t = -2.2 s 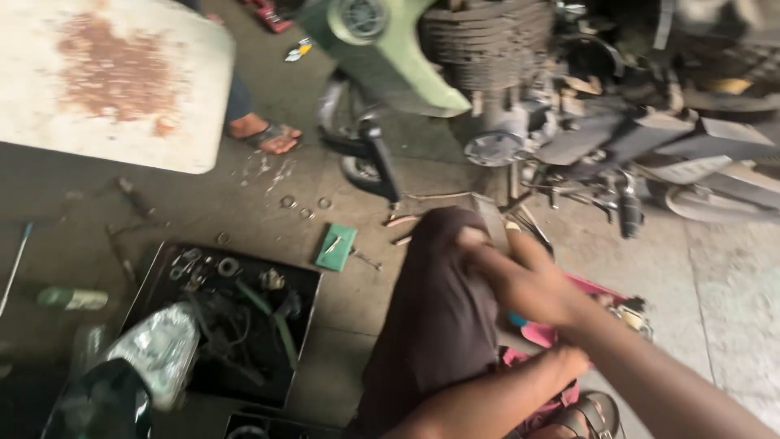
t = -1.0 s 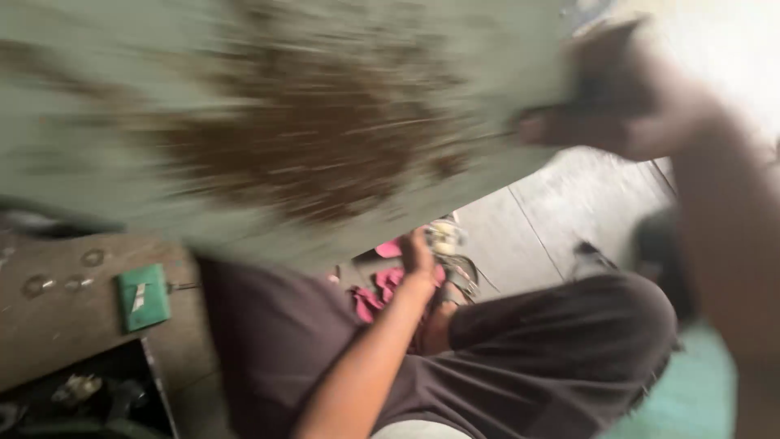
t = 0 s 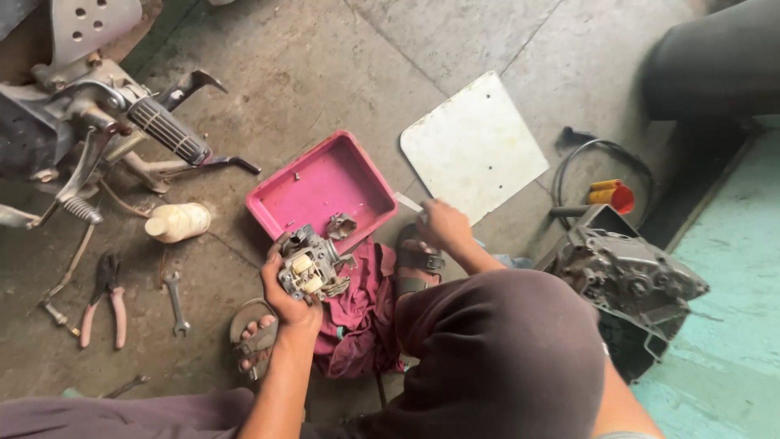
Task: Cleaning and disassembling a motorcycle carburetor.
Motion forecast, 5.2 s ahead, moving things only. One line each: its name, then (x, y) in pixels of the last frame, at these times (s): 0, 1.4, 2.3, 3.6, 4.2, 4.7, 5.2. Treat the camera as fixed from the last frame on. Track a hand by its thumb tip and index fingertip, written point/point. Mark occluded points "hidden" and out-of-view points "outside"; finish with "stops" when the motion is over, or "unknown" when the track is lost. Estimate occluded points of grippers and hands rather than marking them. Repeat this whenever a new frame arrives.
white square board with a rusty side: (474, 148) (474, 148) (474, 148) (460, 144) (455, 152) (450, 148) (455, 142)
metal carburetor body: (312, 266) (301, 258) (307, 260) (326, 248) (321, 249) (324, 251) (322, 244)
dark pink cloth rag: (360, 311) (413, 294) (445, 210) (448, 208) (450, 214) (431, 204) (436, 182)
cream plastic carburetor float: (305, 273) (295, 264) (301, 266) (320, 256) stops
left hand: (272, 255)/(290, 233) (263, 249)/(282, 229) (273, 249)/(292, 228) (291, 237)/(312, 218) stops
right hand: (421, 217)/(425, 209) (526, 271)/(528, 281) (463, 156)/(463, 128) (452, 185)/(452, 174) (457, 197)/(458, 183) (428, 188)/(419, 172) (421, 175)/(409, 161)

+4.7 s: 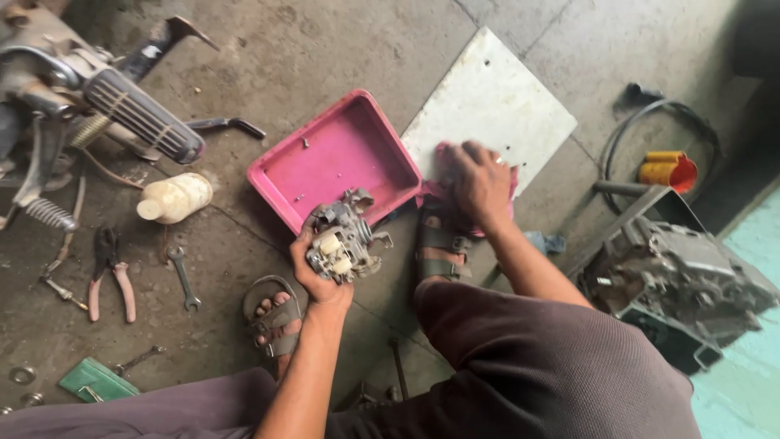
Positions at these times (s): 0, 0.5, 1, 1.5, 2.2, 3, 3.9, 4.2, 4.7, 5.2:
white square board with a rusty side: (490, 118) (503, 111) (532, 111) stops
metal carburetor body: (341, 244) (339, 237) (338, 239) (336, 246) (328, 267) (329, 272) (343, 249) (333, 241) (304, 235) (316, 231)
dark pink cloth rag: (466, 189) (476, 163) (481, 201) (393, 280) (392, 256) stops
cream plastic carburetor float: (334, 252) (334, 248) (330, 250) (331, 251) (334, 261) (300, 357) (396, 296) (577, 127) (549, 82) (536, 99)
left hand: (301, 230)/(324, 205) (298, 229)/(322, 203) (294, 229)/(318, 202) (286, 234)/(304, 206) (267, 251)/(290, 233) (274, 256)/(298, 230) (289, 233)/(306, 215) (284, 223)/(309, 216) (256, 224)/(283, 203) (273, 220)/(299, 201)
right hand: (460, 166)/(449, 146) (452, 150)/(438, 133) (485, 180)/(479, 184) (423, 261)/(410, 240) (313, 407)/(254, 331) (310, 366)/(237, 321) (399, 328)/(372, 262) (562, 162)/(574, 86) (536, 91)/(552, 70) (528, 110)/(545, 83)

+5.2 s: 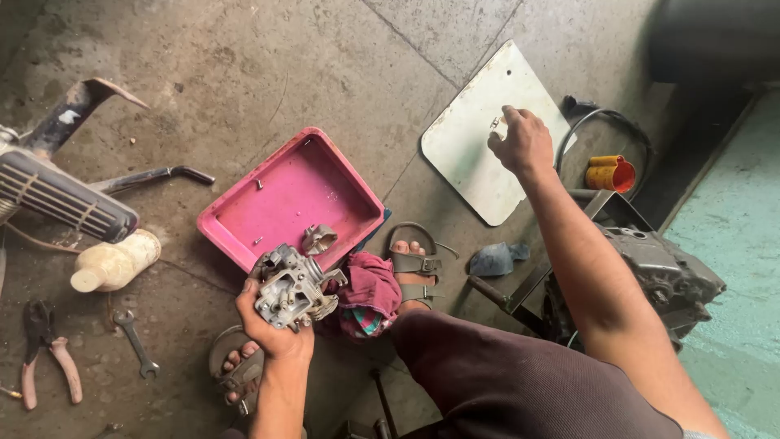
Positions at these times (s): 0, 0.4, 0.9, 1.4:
cream plastic carburetor float: (498, 126) (514, 129) (498, 147) (496, 161)
right hand: (493, 137)/(505, 110) (499, 138)/(519, 114) (503, 149)/(511, 124) (514, 155)/(519, 140)

